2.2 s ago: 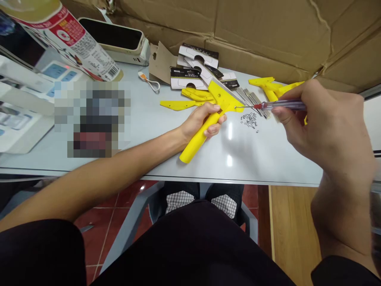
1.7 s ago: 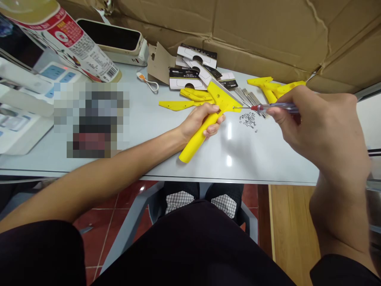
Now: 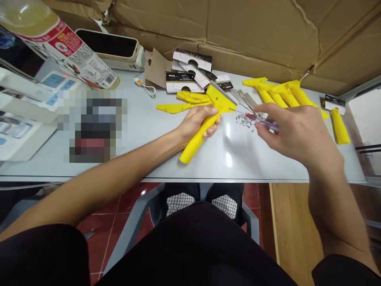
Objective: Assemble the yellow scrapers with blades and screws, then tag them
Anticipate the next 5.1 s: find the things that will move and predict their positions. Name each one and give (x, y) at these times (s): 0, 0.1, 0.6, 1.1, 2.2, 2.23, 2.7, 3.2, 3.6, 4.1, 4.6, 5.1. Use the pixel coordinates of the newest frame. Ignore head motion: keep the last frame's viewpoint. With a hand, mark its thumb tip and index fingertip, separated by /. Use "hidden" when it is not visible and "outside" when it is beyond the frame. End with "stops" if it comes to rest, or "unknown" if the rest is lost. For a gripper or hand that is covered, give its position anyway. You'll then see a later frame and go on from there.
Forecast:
screwdriver with clear purple handle: (259, 120) (258, 121) (268, 128) (272, 137) hidden hidden hidden hidden hidden hidden hidden (278, 137)
left hand: (222, 109)/(215, 114) (222, 109)/(215, 114) (224, 101)/(218, 100) (234, 118)/(218, 109) (214, 102)/(213, 109) (215, 102)/(213, 109) (214, 102)/(213, 109) (215, 108)/(215, 112) (217, 109)/(217, 114) stops
right hand: (256, 123)/(254, 114) (256, 126)/(248, 116) (268, 132)/(258, 122) (276, 142)/(268, 134) (247, 125)/(244, 129) (247, 124)/(244, 128) (249, 124)/(247, 129) (242, 114)/(239, 118) (228, 109)/(228, 111) (228, 109)/(228, 111) (222, 110)/(231, 100) (222, 107)/(226, 105)

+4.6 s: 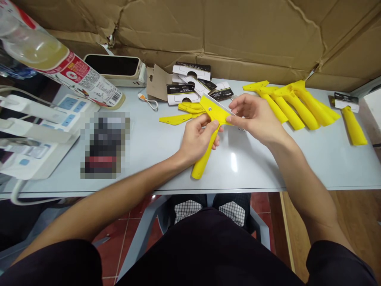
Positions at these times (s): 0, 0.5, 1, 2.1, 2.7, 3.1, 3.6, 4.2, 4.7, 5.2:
yellow scraper with blade: (212, 137) (211, 137) (211, 136) (211, 138) (211, 133) (214, 133) (214, 140) (205, 133) (209, 136) (210, 136)
left hand: (221, 121)/(218, 126) (220, 120)/(218, 125) (217, 118)/(217, 124) (221, 121)/(219, 126) (223, 135)/(222, 110) (224, 136)/(230, 125) (226, 134)/(232, 123) (219, 120)/(215, 110) (221, 125)/(221, 115) (221, 122)/(221, 112)
right hand: (223, 121)/(231, 110) (222, 116)/(226, 114) (229, 116)/(224, 117) (224, 124)/(232, 112) (229, 121)/(235, 114) (227, 121)/(235, 115) (245, 96)/(246, 109) (258, 128)/(252, 130) (252, 129)/(254, 130) (256, 127)/(254, 130)

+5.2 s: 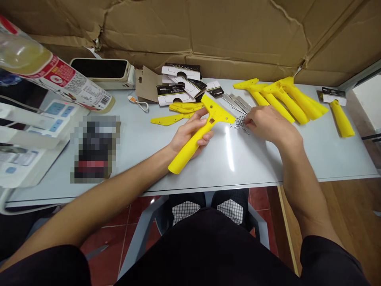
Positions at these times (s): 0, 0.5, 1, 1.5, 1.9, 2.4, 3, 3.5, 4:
yellow scraper with blade: (201, 134) (205, 139) (205, 142) (206, 145) (209, 144) (212, 145) (211, 144) (211, 144) (208, 141)
small metal screw: hidden (234, 120) (218, 120) hidden hidden hidden hidden hidden (215, 115)
left hand: (211, 120)/(211, 110) (217, 127)/(209, 118) (220, 130)/(211, 122) (225, 133)/(212, 124) (226, 135)/(217, 126) (225, 135)/(216, 127) (222, 133)/(216, 123) (223, 134)/(217, 125) (219, 129)/(213, 120)
right hand: (247, 124)/(246, 127) (241, 120)/(237, 124) (221, 120)/(219, 121) (218, 124)/(217, 114) (218, 125)/(221, 112) (215, 126)/(227, 112) (215, 117)/(224, 110) (214, 121)/(225, 111) (270, 126)/(271, 125)

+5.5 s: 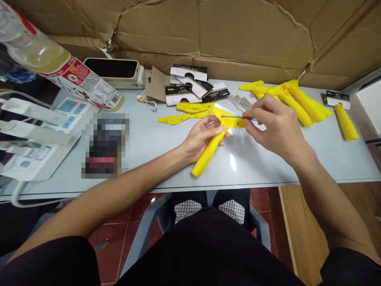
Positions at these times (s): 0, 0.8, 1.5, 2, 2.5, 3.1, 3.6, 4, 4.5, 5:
screwdriver with clear purple handle: (245, 118) (241, 113) (224, 113) (216, 120) (249, 105) (242, 106) (235, 108) (244, 92) (240, 95) (237, 97)
right hand: (247, 118)/(241, 118) (243, 113)/(243, 120) (240, 113)/(229, 111) (219, 119)/(216, 123) (245, 107)/(243, 113) unknown

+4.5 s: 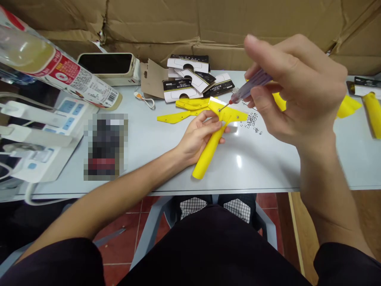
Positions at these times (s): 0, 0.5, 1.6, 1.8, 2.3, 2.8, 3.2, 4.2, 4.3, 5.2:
screwdriver with clear purple handle: (245, 90) (241, 92) (245, 96) (242, 93) (244, 89) (246, 96) stops
right hand: (253, 95)/(224, 52) (254, 93)/(238, 85) (249, 93)/(247, 97) (265, 89)/(233, 71) (258, 95)/(243, 67) (245, 93)/(252, 78) (245, 95)/(248, 93) (242, 97)/(247, 91) (243, 105)/(250, 94) (246, 99)/(252, 91)

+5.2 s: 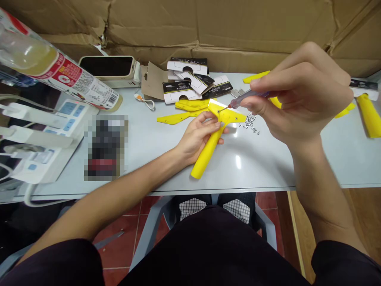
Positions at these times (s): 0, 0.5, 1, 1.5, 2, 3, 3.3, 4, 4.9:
screwdriver with clear purple handle: (242, 99) (242, 96) (240, 95) (248, 99) (250, 101) (254, 105) (253, 109) (251, 112) hidden
small metal screw: (218, 112) (219, 112) (218, 112) (220, 112) (221, 114) (228, 119) (223, 116) stops
left hand: (226, 125)/(216, 118) (225, 125)/(216, 118) (225, 125)/(215, 117) (228, 127)/(217, 119) (228, 127)/(217, 119) (235, 132)/(224, 124) (233, 130)/(222, 119) stops
right hand: (243, 100)/(248, 92) (254, 93)/(247, 79) (257, 96)/(242, 83) (247, 84)/(245, 87) (240, 97)/(245, 90) (257, 101)/(255, 98) (258, 103)/(257, 105) (256, 114)/(252, 112) unknown

